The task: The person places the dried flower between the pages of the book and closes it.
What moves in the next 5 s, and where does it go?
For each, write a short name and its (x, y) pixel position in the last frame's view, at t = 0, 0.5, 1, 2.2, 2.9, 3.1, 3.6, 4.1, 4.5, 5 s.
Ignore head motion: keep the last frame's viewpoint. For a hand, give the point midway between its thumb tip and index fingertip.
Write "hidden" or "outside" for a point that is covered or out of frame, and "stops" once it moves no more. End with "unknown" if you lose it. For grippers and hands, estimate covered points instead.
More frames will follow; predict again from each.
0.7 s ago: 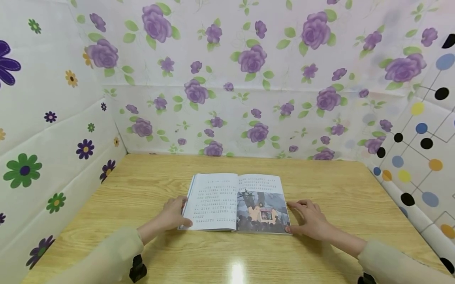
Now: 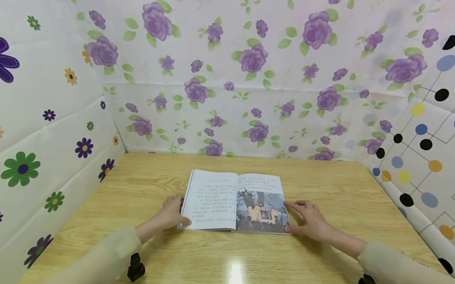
illustrated children's book: (236, 202) (236, 201) (236, 199) (250, 200) (256, 199) (259, 200) (261, 202) stops
left hand: (187, 207) (187, 203) (195, 180) (229, 156) (260, 160) (267, 165) (274, 175) (275, 182) (274, 185) (275, 187)

